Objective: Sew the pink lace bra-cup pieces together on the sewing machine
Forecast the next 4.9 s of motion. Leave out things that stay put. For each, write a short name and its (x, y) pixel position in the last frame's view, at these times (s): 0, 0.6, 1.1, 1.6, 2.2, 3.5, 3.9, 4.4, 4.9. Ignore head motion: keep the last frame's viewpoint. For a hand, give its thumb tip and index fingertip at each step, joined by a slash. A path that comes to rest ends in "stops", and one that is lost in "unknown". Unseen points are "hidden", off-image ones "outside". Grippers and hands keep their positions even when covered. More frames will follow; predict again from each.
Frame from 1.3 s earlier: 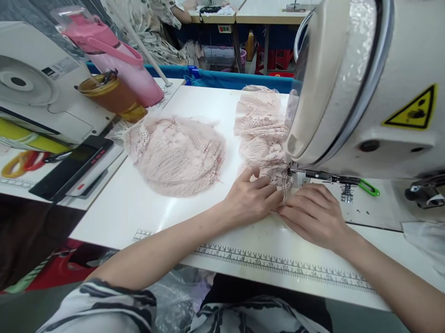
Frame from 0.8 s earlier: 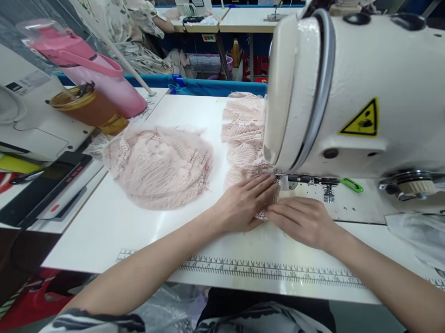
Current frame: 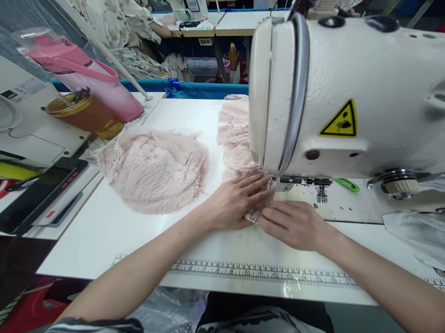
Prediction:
pink lace bra-cup piece: (252, 190) (250, 187) (250, 183) (249, 181) (242, 177) (241, 171) (241, 168) (239, 168) (241, 164)
left hand: (259, 214)/(274, 190) (262, 212)/(273, 187) (264, 210)/(275, 186) (265, 211)/(276, 186) (267, 205)/(271, 198) (265, 196)/(267, 187) stops
right hand: (267, 217)/(263, 220) (269, 213)/(265, 216) (279, 208)/(271, 211) (283, 200)/(272, 203) unknown

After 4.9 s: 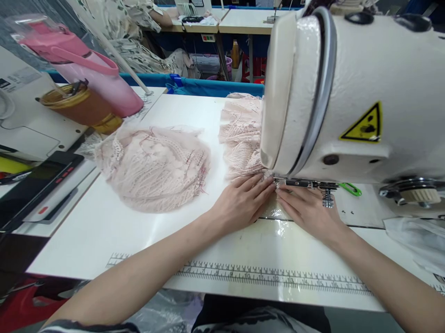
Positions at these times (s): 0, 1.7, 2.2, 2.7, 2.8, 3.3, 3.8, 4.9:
pink lace bra-cup piece: (154, 167) (154, 167) (157, 172) outside outside (261, 270) (263, 217) (258, 213)
left hand: (268, 201)/(275, 186) (269, 200)/(270, 184) (174, 171)/(177, 173) outside unknown
right hand: (285, 201)/(275, 192) (290, 187)/(293, 185) (291, 187)/(292, 188) (291, 187)/(292, 190) (291, 187)/(292, 190) (293, 184)/(293, 187) (295, 189)/(287, 191) (289, 192)/(279, 187)

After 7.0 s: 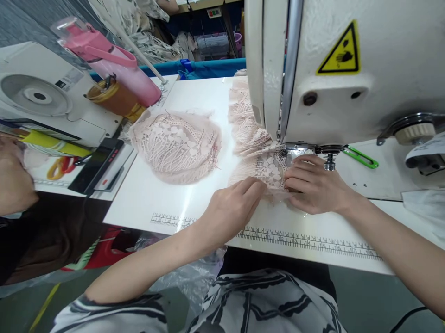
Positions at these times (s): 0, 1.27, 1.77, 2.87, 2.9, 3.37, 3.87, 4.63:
pink lace bra-cup piece: (260, 176) (257, 170) (257, 166) (257, 161) (257, 161) (256, 159) stops
left hand: (260, 194)/(264, 192) (276, 191)/(281, 171) (279, 191)/(283, 170) (268, 177)/(274, 177) (267, 177)/(273, 176) (260, 172)/(271, 171) (264, 171)/(273, 165) (273, 178)/(281, 164)

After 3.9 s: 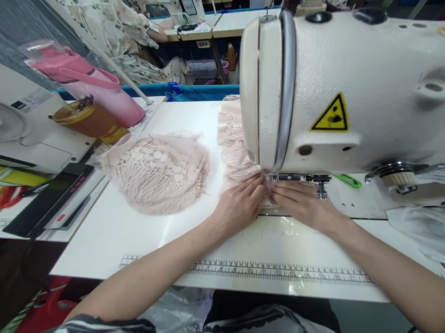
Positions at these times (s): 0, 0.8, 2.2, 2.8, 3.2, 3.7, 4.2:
left hand: (257, 196)/(266, 189) (267, 203)/(274, 188) (264, 202)/(273, 188) (267, 203)/(272, 187) (268, 202)/(272, 186) (269, 205)/(274, 186) (268, 208)/(277, 191)
right hand: (278, 198)/(268, 200) (284, 191)/(274, 189) (276, 199)/(267, 199) (280, 196)/(272, 199) (283, 192)/(274, 196) (283, 189)/(278, 188) (285, 187)/(282, 190)

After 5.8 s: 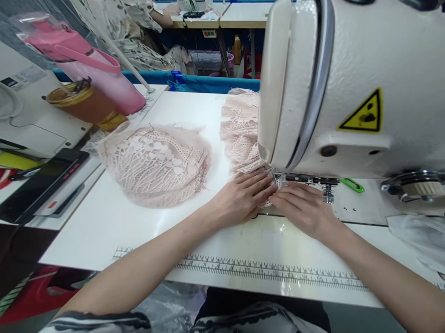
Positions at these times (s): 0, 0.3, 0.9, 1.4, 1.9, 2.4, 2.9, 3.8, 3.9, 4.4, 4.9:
pink lace bra-cup piece: (254, 180) (254, 180) (254, 179) (253, 176) (254, 175) (253, 174) (252, 171) (250, 168) stops
left hand: (267, 204)/(278, 187) (264, 203)/(276, 187) (264, 200)/(274, 185) (264, 199)/(273, 183) (266, 200)/(275, 185) (267, 198)/(275, 182) (262, 198)/(273, 189) (262, 195)/(270, 184) (262, 194)/(270, 184) (265, 199)/(271, 185) (271, 199)/(272, 184)
right hand: (285, 200)/(271, 202) (281, 203)/(269, 205) (281, 201)/(268, 201) (284, 198)/(273, 197) (292, 190)/(282, 191) (287, 187)/(279, 185) (281, 200)/(273, 191) (280, 198)/(275, 186) stops

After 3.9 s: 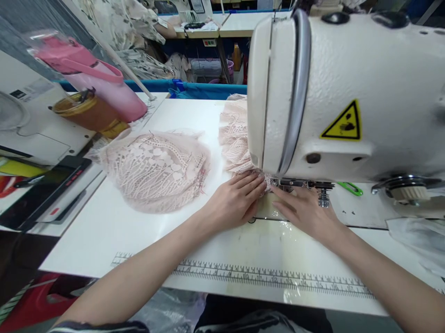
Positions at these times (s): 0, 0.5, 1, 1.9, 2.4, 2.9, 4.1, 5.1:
pink lace bra-cup piece: (236, 147) (236, 147) (236, 147) (238, 139) (231, 133) stops
pink lace bra-cup piece: (156, 170) (156, 170) (156, 170) (156, 170) (156, 170) (160, 174) (255, 213) (251, 208)
left hand: (260, 199)/(268, 188) (263, 203)/(269, 189) (269, 203)/(269, 188) (262, 163)/(265, 162) (206, 168)/(208, 145) (152, 172)/(164, 172) (274, 207)/(279, 189) (274, 203)/(279, 188)
right hand: (278, 202)/(272, 188) (275, 206)/(271, 189) (278, 203)/(273, 187) (287, 190)/(287, 186) (288, 194)/(293, 184) (288, 193)/(287, 184) (294, 193)/(274, 188) (288, 191)/(279, 192)

